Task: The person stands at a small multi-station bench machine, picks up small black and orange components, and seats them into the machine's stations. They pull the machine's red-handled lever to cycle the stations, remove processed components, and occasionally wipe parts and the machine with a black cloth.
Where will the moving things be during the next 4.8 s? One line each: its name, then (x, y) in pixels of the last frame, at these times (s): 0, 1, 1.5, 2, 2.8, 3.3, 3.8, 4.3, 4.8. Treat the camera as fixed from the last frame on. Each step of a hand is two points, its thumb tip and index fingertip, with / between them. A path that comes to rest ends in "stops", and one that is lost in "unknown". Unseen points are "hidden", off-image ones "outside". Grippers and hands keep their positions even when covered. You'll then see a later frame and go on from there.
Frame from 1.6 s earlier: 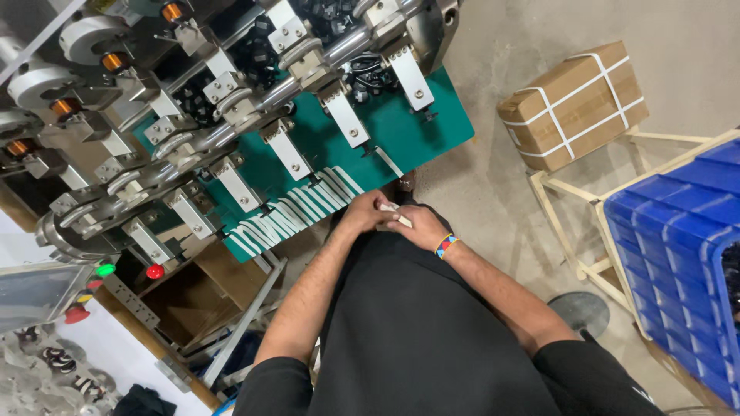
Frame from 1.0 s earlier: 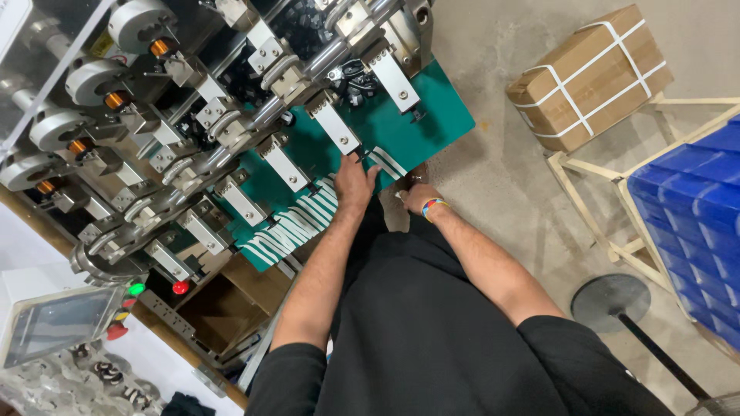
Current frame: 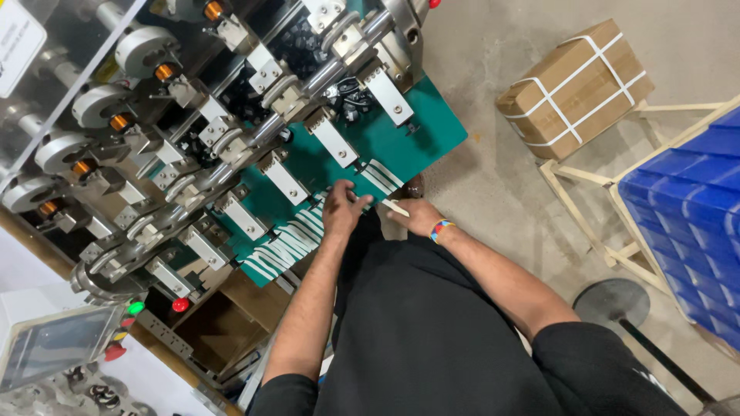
roll of masking tape: (397, 209) (394, 227) (388, 208) (393, 230) (395, 211) (387, 192) (246, 198) (250, 202) (250, 202)
white tape strip: hidden (381, 222) (367, 190) (364, 188) (364, 188) hidden hidden hidden hidden
white tape strip: hidden hidden hidden (378, 227) (341, 204) hidden hidden hidden hidden
left hand: (378, 195)/(356, 180) (387, 223)/(374, 213) (360, 173)/(349, 168) (392, 229)/(378, 222) (347, 196)/(337, 202) (341, 308)/(340, 311) (319, 300)/(317, 293) (292, 278)/(296, 273) (302, 265)/(308, 259)
right hand: (379, 210)/(387, 209) (374, 234)/(382, 227) (374, 194)/(375, 210) (371, 237)/(374, 228) (373, 212)/(387, 221) (372, 227)/(369, 218) (256, 228)/(239, 224) (400, 240)/(412, 230) (402, 225)/(412, 220)

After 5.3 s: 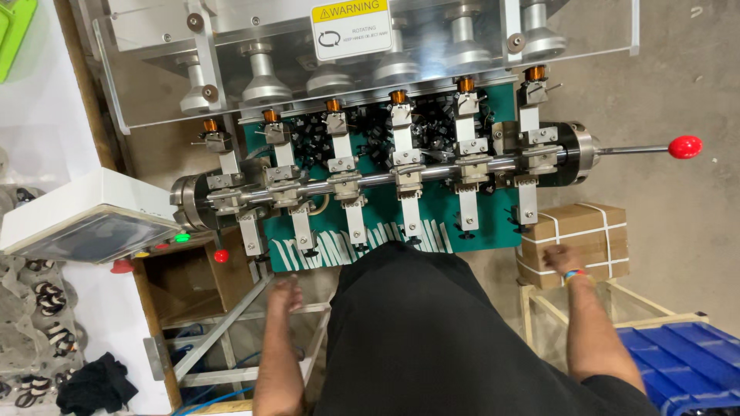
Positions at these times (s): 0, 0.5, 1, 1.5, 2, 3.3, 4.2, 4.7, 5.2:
black-handled scissors: hidden hidden hidden hidden hidden hidden (459, 191) (374, 256) (373, 252)
black bobbin with copper winding: (535, 74) (535, 74) (535, 74) (535, 74) (561, 90) (522, 226) stops
black bobbin with copper winding: (466, 84) (466, 84) (466, 84) (466, 84) (484, 103) (468, 232) stops
short lever with red knob: (221, 255) (221, 255) (216, 244) (214, 249) (224, 240) (222, 254) stops
left hand: (300, 261)/(303, 273) (200, 229)/(223, 237) (206, 213)/(237, 217) (210, 219)/(227, 232) (224, 209)/(244, 222) (348, 284)/(346, 287) (325, 280)/(326, 292) (316, 281)/(319, 280) (292, 322)/(294, 332)
right hand: (533, 232)/(530, 236) (697, 82)/(667, 86) (621, 107)/(625, 101) (611, 105)/(618, 96) (610, 147)/(598, 140) (454, 180)/(458, 166) (445, 206)/(447, 192) (376, 272)/(377, 251) (373, 269)/(375, 250)

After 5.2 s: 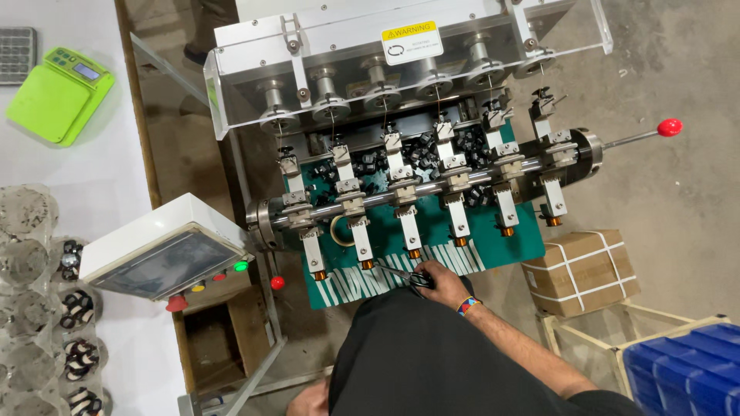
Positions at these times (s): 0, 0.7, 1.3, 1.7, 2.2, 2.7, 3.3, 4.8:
black-handled scissors: (410, 277) (409, 278) (413, 282) (424, 280) (505, 277) (691, 119) (605, 124) (559, 142)
left hand: (337, 361)/(339, 374) (344, 311)/(345, 317) (355, 326)/(355, 332) (365, 314)/(361, 319) (393, 313)/(390, 313) (570, 132)/(560, 131) (552, 106)/(542, 109) (502, 133)/(489, 141)
right hand: (418, 288)/(418, 270) (415, 290)/(416, 273) (418, 292)/(419, 278) (431, 291)/(432, 277) (517, 286)/(511, 269) (710, 138)/(690, 98) (615, 129)/(599, 110) (568, 154)/(555, 124)

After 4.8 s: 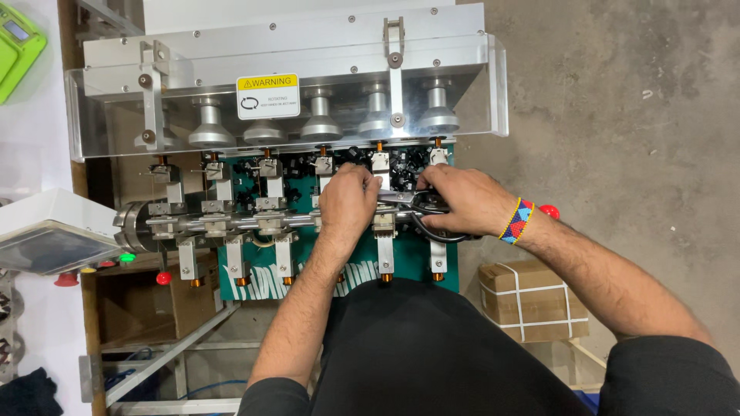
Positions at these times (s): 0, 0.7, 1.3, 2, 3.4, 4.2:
black-handled scissors: (421, 207) (472, 253) (345, 213) (372, 258) (266, 243) (217, 252)
left hand: (379, 181)/(367, 185) (402, 174)/(398, 172) (318, 185)/(309, 188) (344, 182)/(341, 177) (255, 186)/(254, 184) (219, 194)/(216, 187)
right hand: (425, 222)/(423, 185) (483, 272)/(467, 238) (364, 232)/(361, 194) (398, 275)/(378, 238) (302, 260)/(295, 224) (254, 269)/(247, 236)

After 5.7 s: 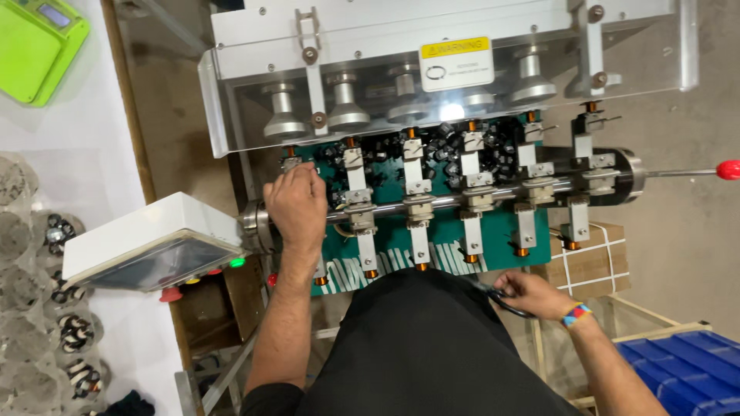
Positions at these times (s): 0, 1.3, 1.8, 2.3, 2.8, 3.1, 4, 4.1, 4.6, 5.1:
black-handled scissors: (497, 295) (475, 190) stops
black bobbin with copper winding: (573, 245) (573, 245) (573, 245) (566, 247) (496, 325) (433, 302) (465, 289) (467, 284) (461, 293) (475, 301)
white tape strip: hidden hidden hidden hidden (486, 261) (486, 261) (486, 261) (486, 261) (486, 266) (483, 327)
left hand: (314, 172)/(312, 174) (459, 144)/(438, 157) (601, 247)/(597, 247) (538, 245)/(534, 252) (484, 334)/(497, 316) (432, 307)/(432, 285) (461, 294)/(455, 270) (461, 290)/(455, 268) (461, 297)/(448, 276) (467, 315)/(473, 297)
right hand: (494, 301)/(493, 288) (553, 270)/(551, 261) (567, 260)/(563, 251) (561, 233)/(541, 239) (488, 293)/(493, 321) (452, 313)/(441, 328) (463, 313)/(455, 314) (476, 283)/(472, 272) (484, 264)/(482, 261) (475, 305)/(470, 288)

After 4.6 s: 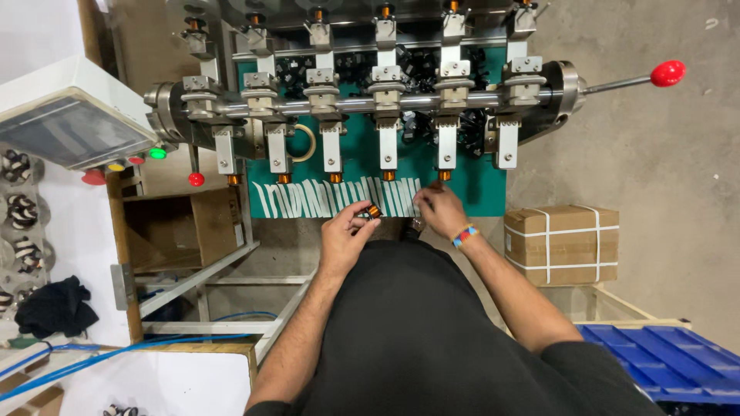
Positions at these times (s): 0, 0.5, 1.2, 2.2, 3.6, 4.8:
black bobbin with copper winding: (371, 213) (373, 209) (324, 234) (361, 228) (464, 184) (464, 184)
black bobbin with copper winding: (444, 176) (444, 176) (444, 176) (444, 176) (438, 188) (357, 210)
white tape strip: (417, 200) (380, 243) (325, 234) (362, 229) (464, 184) (464, 184)
left hand: (376, 221)/(367, 199) (366, 230)/(372, 209) (312, 230)/(330, 229) (360, 239)/(367, 218) (419, 206)/(419, 193) (357, 218)/(363, 198)
right hand: (415, 197)/(415, 195) (376, 221)/(375, 203) (330, 233)/(325, 225) (363, 228)/(365, 223) (446, 180)/(433, 198) (347, 241)/(349, 241)

